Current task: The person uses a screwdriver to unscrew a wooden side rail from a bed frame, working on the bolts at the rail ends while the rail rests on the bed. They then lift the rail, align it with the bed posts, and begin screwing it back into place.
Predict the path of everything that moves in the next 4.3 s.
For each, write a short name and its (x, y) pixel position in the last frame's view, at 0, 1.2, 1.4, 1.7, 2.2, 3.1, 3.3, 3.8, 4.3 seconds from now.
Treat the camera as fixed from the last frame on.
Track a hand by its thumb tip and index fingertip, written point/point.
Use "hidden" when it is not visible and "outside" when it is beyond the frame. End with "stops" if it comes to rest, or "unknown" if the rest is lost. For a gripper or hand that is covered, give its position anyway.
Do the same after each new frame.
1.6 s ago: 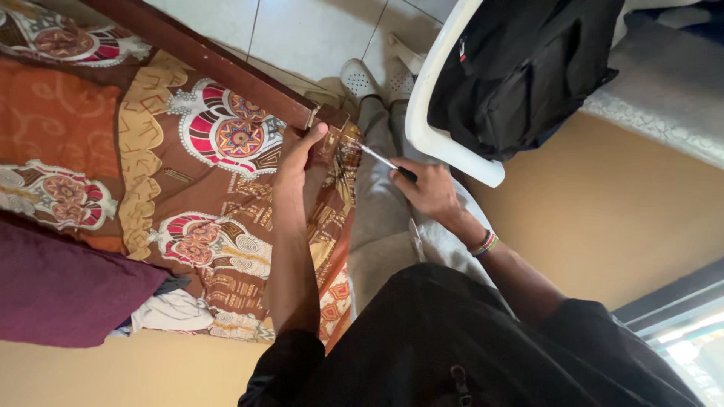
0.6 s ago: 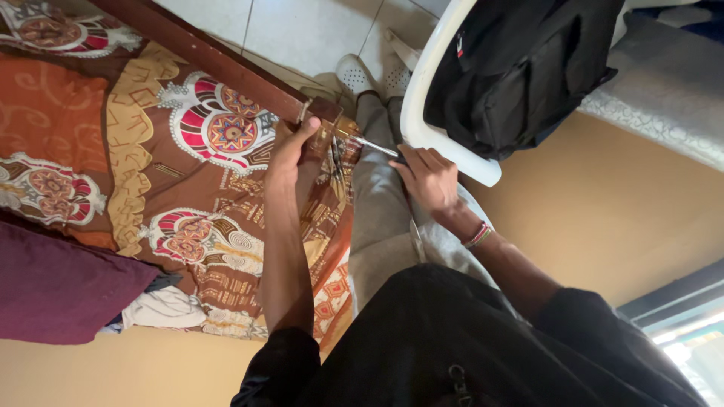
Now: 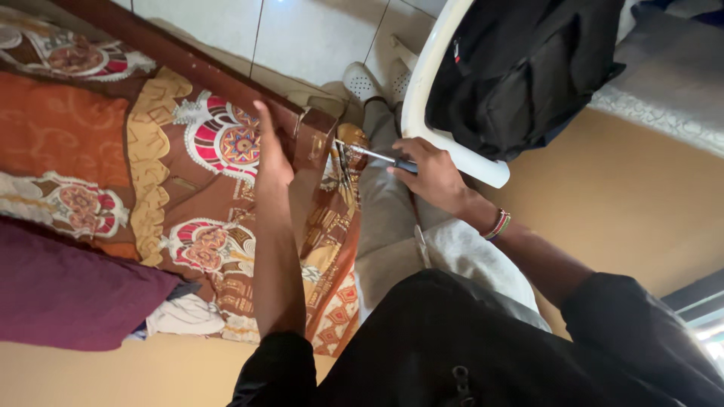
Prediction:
reddish-brown wooden bed rail: (204, 70) (209, 71) (211, 71) (209, 69) (219, 76) (216, 74) (215, 74) (226, 86) (233, 78)
left hand: (264, 105)/(297, 104) (283, 116)/(305, 111) (278, 109)/(300, 102) (273, 108)/(299, 104) (280, 114)/(296, 108) (274, 112)/(288, 107) (272, 115)/(289, 114) (290, 124)/(316, 121) (289, 111)/(303, 108)
right hand: (390, 172)/(395, 150) (392, 168)/(390, 150) (383, 170)/(377, 147) (387, 169)/(378, 164) (383, 169)/(377, 147) (386, 174)/(377, 150) (395, 164)/(381, 163) (396, 172)/(386, 159) (385, 161)/(379, 148)

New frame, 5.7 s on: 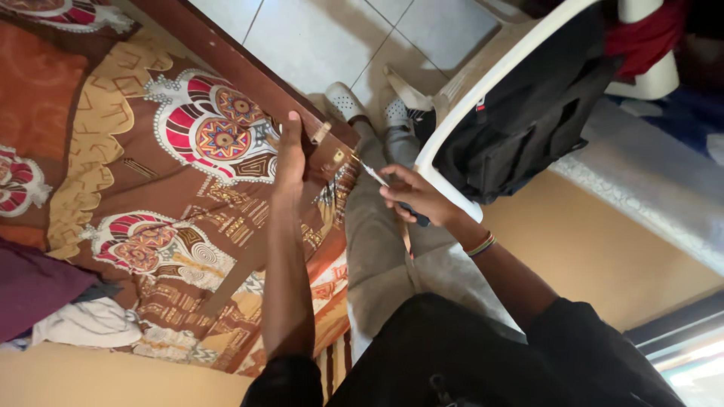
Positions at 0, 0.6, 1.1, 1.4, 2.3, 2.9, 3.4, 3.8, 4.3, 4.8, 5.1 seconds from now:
black-handled screwdriver: (388, 189) (383, 184) (385, 194) (393, 201) (382, 190) (383, 185) (380, 183) (380, 177) (374, 168) (389, 192) (381, 190)
reddish-brown wooden bed rail: (238, 64) (269, 90) (263, 91) (248, 84) (249, 85) (251, 70) (231, 62) (239, 61) (244, 67) (228, 64) (226, 65)
left hand: (291, 115)/(302, 111) (313, 136)/(319, 126) (302, 134)/(310, 127) (296, 135)/(306, 127) (299, 135)/(307, 127) (291, 117)/(297, 109) (299, 123)/(310, 117) (300, 119)/(311, 118) (297, 116)/(306, 112) (295, 127)/(309, 134) (294, 127)/(307, 134)
right hand: (385, 190)/(377, 178) (386, 185)/(389, 185) (380, 180)/(378, 199) (391, 211)/(386, 197) (390, 206)/(383, 181) (392, 180)/(385, 201) (385, 188)/(378, 185) (387, 186)/(387, 175) (376, 172)/(368, 176) (379, 183)/(371, 192) (386, 200)/(375, 177)

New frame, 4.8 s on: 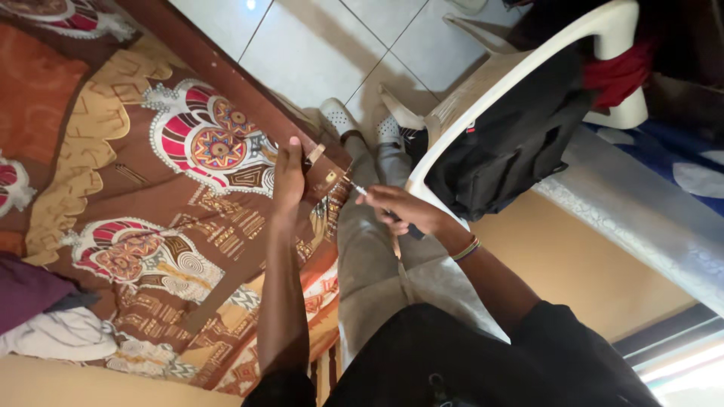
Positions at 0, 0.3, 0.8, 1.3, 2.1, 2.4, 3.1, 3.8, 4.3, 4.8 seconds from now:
reddish-brown wooden bed rail: (230, 77) (228, 78) (232, 86) (230, 92) (233, 97) (235, 100) (235, 97) (238, 92) (237, 76) (234, 72)
left hand: (293, 140)/(305, 148) (292, 140)/(303, 147) (292, 141)/(301, 141) (290, 144)/(295, 144) (290, 155)/(298, 147) (289, 151)/(295, 153) (292, 156)/(296, 149) (289, 143)/(297, 146) (277, 122)/(291, 122) (277, 119)/(288, 116)
right hand: (373, 197)/(364, 206) (379, 214)/(369, 192) (383, 217)/(377, 194) (379, 222)/(393, 217) (382, 226)/(393, 218) (378, 223)/(385, 225) (380, 230)/(387, 218) (388, 211)/(381, 211) (383, 206)/(393, 192) (390, 194)/(381, 211)

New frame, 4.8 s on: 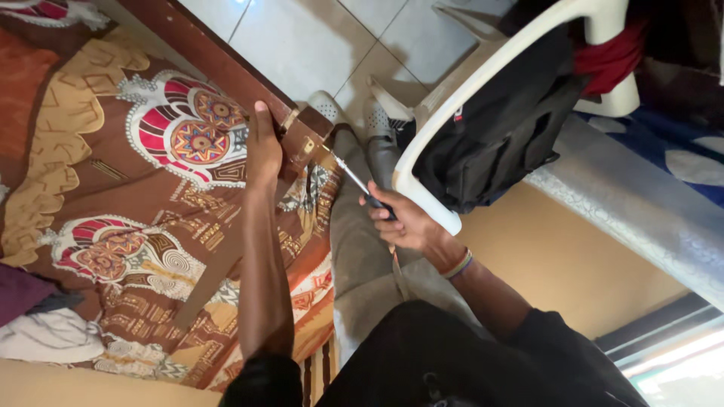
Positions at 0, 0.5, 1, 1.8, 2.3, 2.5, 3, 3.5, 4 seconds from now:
reddish-brown wooden bed rail: (210, 59) (202, 48) (206, 47) (193, 44) (213, 58) (217, 58) (212, 57) (220, 62) (194, 44)
left hand: (257, 108)/(270, 106) (264, 108)/(276, 107) (256, 98)/(268, 97) (258, 115)/(277, 112) (266, 118)/(281, 117) (266, 117)/(284, 115) (265, 115)/(286, 117) (268, 117)/(278, 118) (264, 114)/(276, 110)
right hand: (376, 186)/(367, 203) (377, 190)/(385, 173) (362, 183)/(358, 182) (367, 195)/(372, 179) (376, 201)/(384, 207) (384, 192)/(382, 220) (371, 199)/(377, 189) (369, 195)/(367, 195) (379, 197)/(375, 193)

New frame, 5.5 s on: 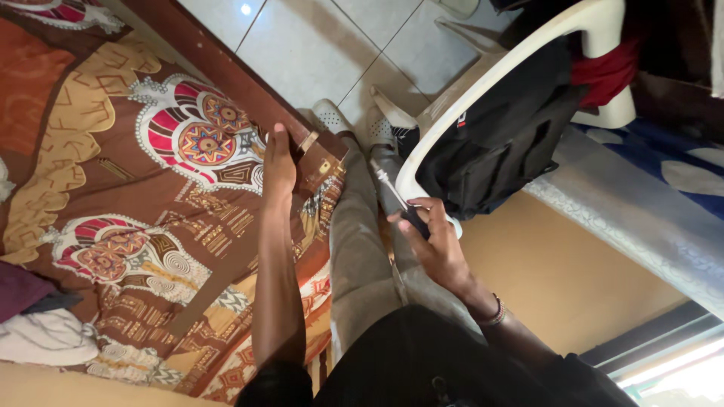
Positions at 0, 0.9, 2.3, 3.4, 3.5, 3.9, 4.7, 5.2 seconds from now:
black-handled screwdriver: (403, 203) (380, 202) (377, 188) (371, 202) (377, 205) (361, 185) (367, 164) (362, 185)
reddish-brown wooden bed rail: (219, 68) (213, 60) (203, 31) outside outside outside outside (172, 14)
left hand: (275, 126)/(288, 124) (262, 114)/(269, 115) (264, 101)/(272, 103) (307, 166)/(274, 128) (303, 165)/(274, 129) (286, 133)/(248, 88) (190, 10)/(230, 36) (224, 66)/(250, 78)
right hand: (404, 225)/(415, 207) (383, 215)/(391, 204) (377, 199)/(379, 199) (376, 213)/(381, 217) (382, 216)/(386, 219) (380, 186)/(360, 213) (370, 173)/(376, 159) (360, 194)/(359, 181)

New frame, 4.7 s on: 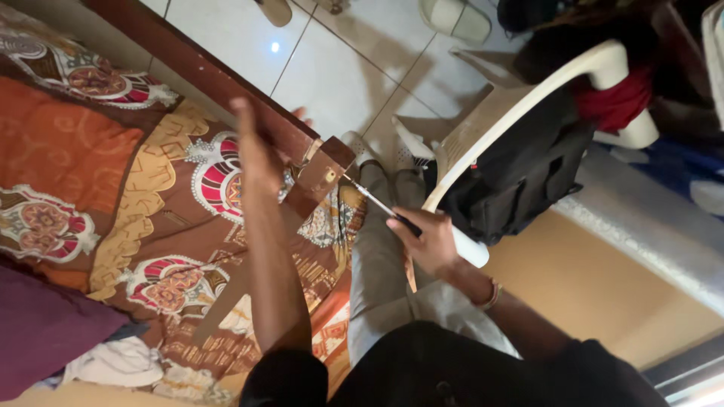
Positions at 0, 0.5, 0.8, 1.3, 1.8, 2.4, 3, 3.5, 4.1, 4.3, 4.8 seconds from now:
black-handled screwdriver: (388, 211) (384, 229) (377, 232) (393, 234) (390, 235) (337, 252) (294, 267) stops
reddish-brown wooden bed rail: (215, 77) (220, 102) (212, 101) (230, 109) (257, 134) (278, 141) (279, 176) (292, 174) (290, 183) (282, 170) (271, 174)
left hand: (235, 105)/(265, 110) (263, 139)/(283, 140) (256, 141)/(277, 139) (282, 153)/(298, 148) (296, 168)/(305, 162) (307, 168)/(320, 160) (312, 205)/(314, 195) (334, 190)/(322, 187) (279, 146)/(265, 151) (289, 153)/(262, 157) (290, 165)/(264, 169)
right hand: (390, 221)/(396, 206) (383, 239)/(382, 225) (381, 244)/(369, 241) (394, 250)/(394, 232) (394, 243)/(396, 237) (349, 288)/(341, 275) (327, 266)/(325, 247) (344, 221)/(343, 211) (354, 235)/(365, 218) (355, 228)/(363, 223) (350, 238)/(360, 232)

